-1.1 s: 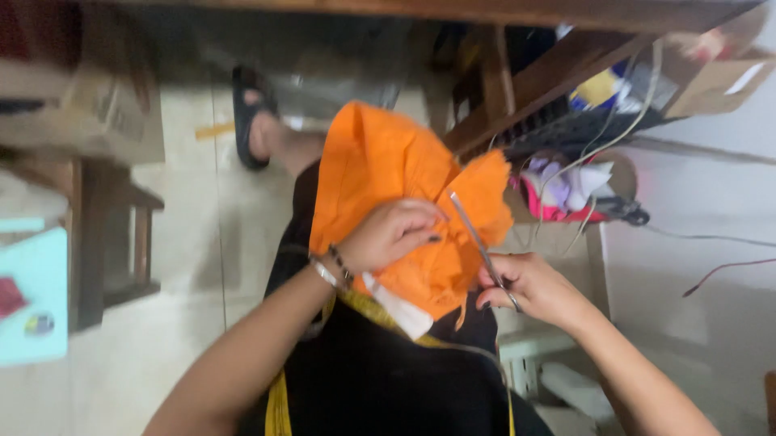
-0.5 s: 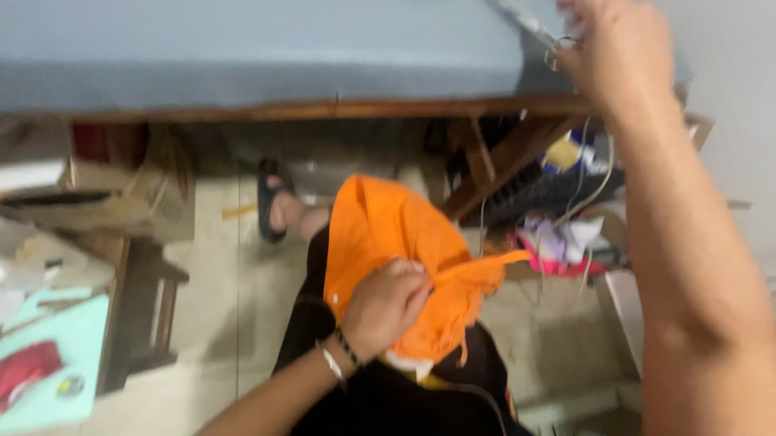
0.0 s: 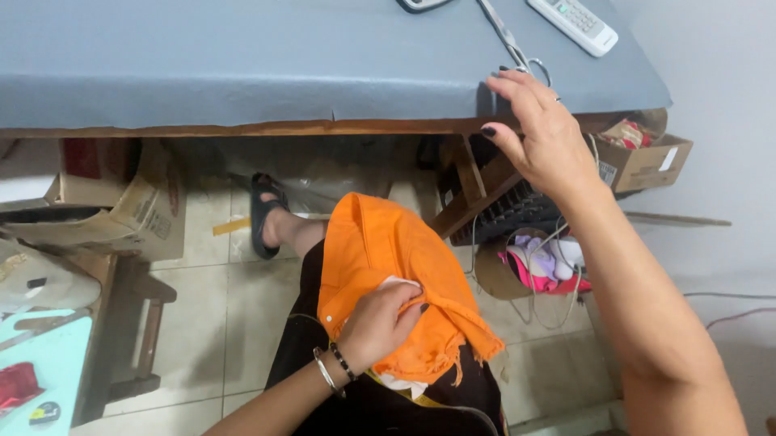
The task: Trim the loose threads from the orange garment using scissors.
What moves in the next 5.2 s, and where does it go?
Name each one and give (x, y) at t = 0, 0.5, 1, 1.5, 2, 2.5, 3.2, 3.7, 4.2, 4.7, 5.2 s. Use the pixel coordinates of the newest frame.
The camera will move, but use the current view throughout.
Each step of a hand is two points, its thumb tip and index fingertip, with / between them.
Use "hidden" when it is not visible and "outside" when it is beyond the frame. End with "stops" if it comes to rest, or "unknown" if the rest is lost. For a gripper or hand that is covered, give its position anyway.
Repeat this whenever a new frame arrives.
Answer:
metal scissors: (509, 41) hidden hidden hidden hidden hidden (507, 42) (499, 187) (491, 329) (474, 351) (474, 353)
left hand: (422, 307)/(414, 313) (427, 318)/(429, 302) (421, 319)/(421, 315) (421, 324)/(414, 321) (433, 323)/(423, 330) (436, 309)/(439, 306) (431, 301)/(432, 305) (429, 303)/(436, 299) (426, 307)/(428, 301) (421, 308)/(427, 307) (425, 313)/(426, 308)
right hand: (485, 134)/(487, 90) (431, 323)/(432, 299) (437, 310)/(439, 306) (439, 312)/(438, 310) (451, 309)/(450, 308) (441, 284)/(444, 281) (530, 76)/(532, 63) unknown

